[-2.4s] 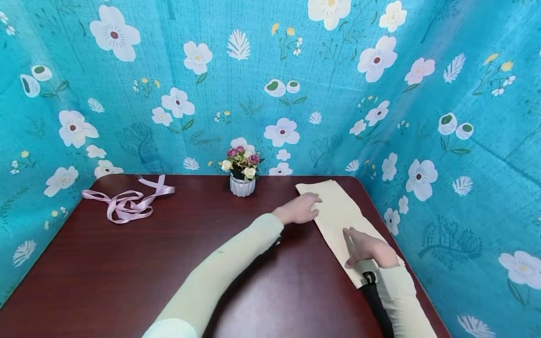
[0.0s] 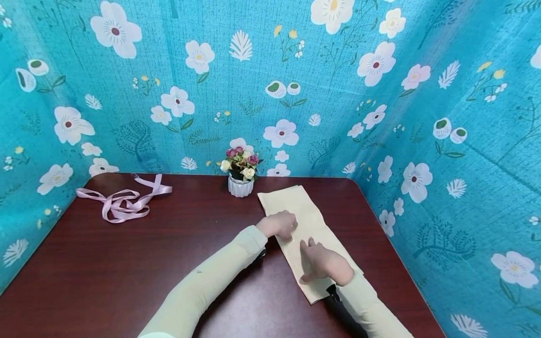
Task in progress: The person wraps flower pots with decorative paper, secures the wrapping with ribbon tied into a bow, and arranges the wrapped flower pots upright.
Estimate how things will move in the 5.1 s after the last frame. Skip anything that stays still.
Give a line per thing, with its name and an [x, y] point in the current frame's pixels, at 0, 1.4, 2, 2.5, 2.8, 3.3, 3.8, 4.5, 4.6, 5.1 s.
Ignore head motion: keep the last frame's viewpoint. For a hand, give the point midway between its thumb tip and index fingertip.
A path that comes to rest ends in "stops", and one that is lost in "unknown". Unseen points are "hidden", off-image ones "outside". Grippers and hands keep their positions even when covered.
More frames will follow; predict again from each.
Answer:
cream and green wrapping paper: [302, 235] [272, 246] [259, 249] [252, 250] stops
left hand: [294, 236] [266, 241] [253, 241] [246, 242] stops
right hand: [307, 263] [278, 278] [262, 283] [254, 286] [252, 286] [257, 268] [280, 231] [278, 234] [277, 234] [273, 229]

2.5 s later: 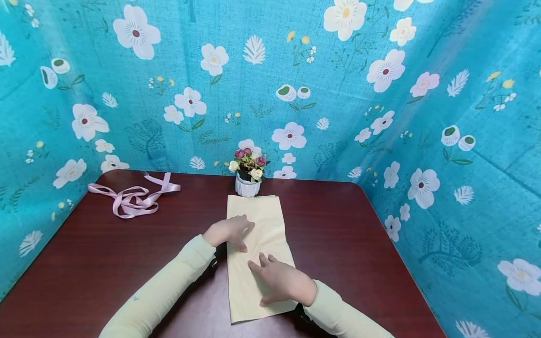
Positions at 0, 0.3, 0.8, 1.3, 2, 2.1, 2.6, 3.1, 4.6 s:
left hand: [253, 241] [252, 239] [251, 238] [251, 239] [250, 239] [250, 239] [250, 239] [262, 227] [228, 221]
right hand: [260, 285] [258, 285] [263, 267] [286, 232] [284, 235] [284, 235] [279, 230] [272, 224] [250, 243]

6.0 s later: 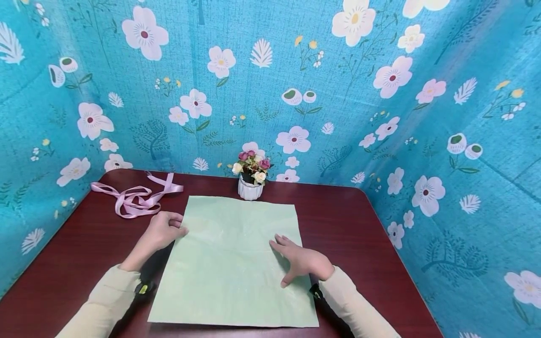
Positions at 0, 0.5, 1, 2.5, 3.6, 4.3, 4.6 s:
cream and green wrapping paper: [238, 253] [247, 255] [247, 256] [252, 253] stops
left hand: [189, 227] [196, 226] [225, 250] [226, 253] [219, 275] [221, 290] [222, 289]
right hand: [279, 264] [286, 263] [288, 264] [293, 262] [278, 215] [256, 190] [253, 189]

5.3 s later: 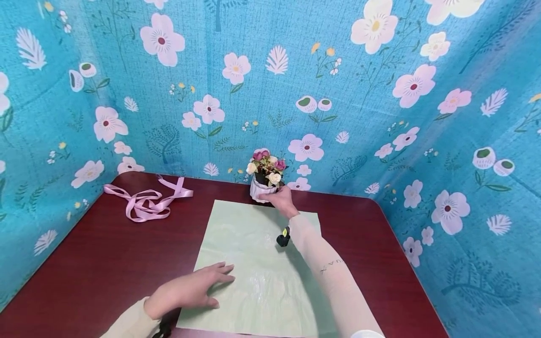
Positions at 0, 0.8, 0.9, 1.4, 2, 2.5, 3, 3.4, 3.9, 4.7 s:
cream and green wrapping paper: [263, 262] [264, 252] stops
white pot with flowers: [265, 178] [264, 181] [264, 182] [263, 186] [251, 202] [245, 216] [240, 227] [238, 229] stops
left hand: [229, 295] [235, 285] [235, 284] [238, 282] [239, 285] stops
right hand: [267, 190] [272, 196] [272, 197] [271, 201] [263, 212] [261, 226] [258, 235] stops

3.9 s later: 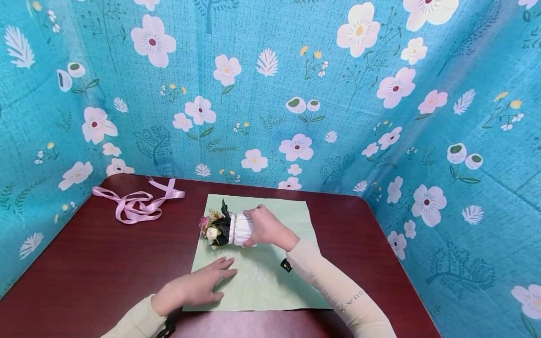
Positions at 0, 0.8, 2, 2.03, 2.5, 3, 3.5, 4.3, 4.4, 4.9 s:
white pot with flowers: [228, 228] [229, 229] [233, 227] [233, 227] [234, 225] [233, 227] [234, 227] [236, 226] stops
left hand: [233, 285] [233, 284] [249, 261] [250, 258] [259, 229] [255, 230] [254, 232] [258, 228] stops
right hand: [247, 233] [247, 235] [272, 207] [276, 206] [311, 223] [317, 236] [316, 239] [322, 232] [321, 230] [317, 221]

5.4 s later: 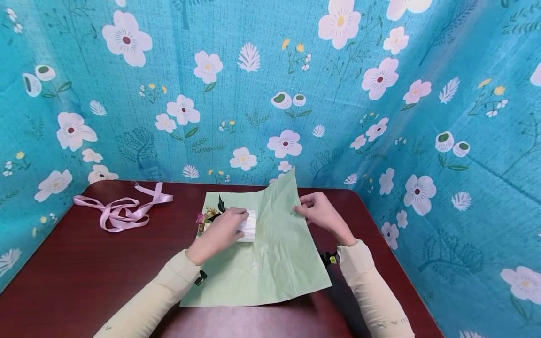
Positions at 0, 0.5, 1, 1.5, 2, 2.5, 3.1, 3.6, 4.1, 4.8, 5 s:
cream and green wrapping paper: [260, 246] [258, 245] [257, 245] [253, 245] [249, 245] [245, 244] [235, 238] stops
white pot with flowers: [227, 224] [227, 223] [226, 223] [224, 223] [198, 224] stops
left hand: [251, 226] [250, 224] [252, 221] [251, 220] [246, 226] [239, 242] [226, 249] [223, 254] [219, 259] [217, 263] [216, 263]
right hand: [297, 209] [282, 203] [265, 202] [255, 196] [246, 197] [236, 197] [239, 195] [245, 211] [242, 219] stops

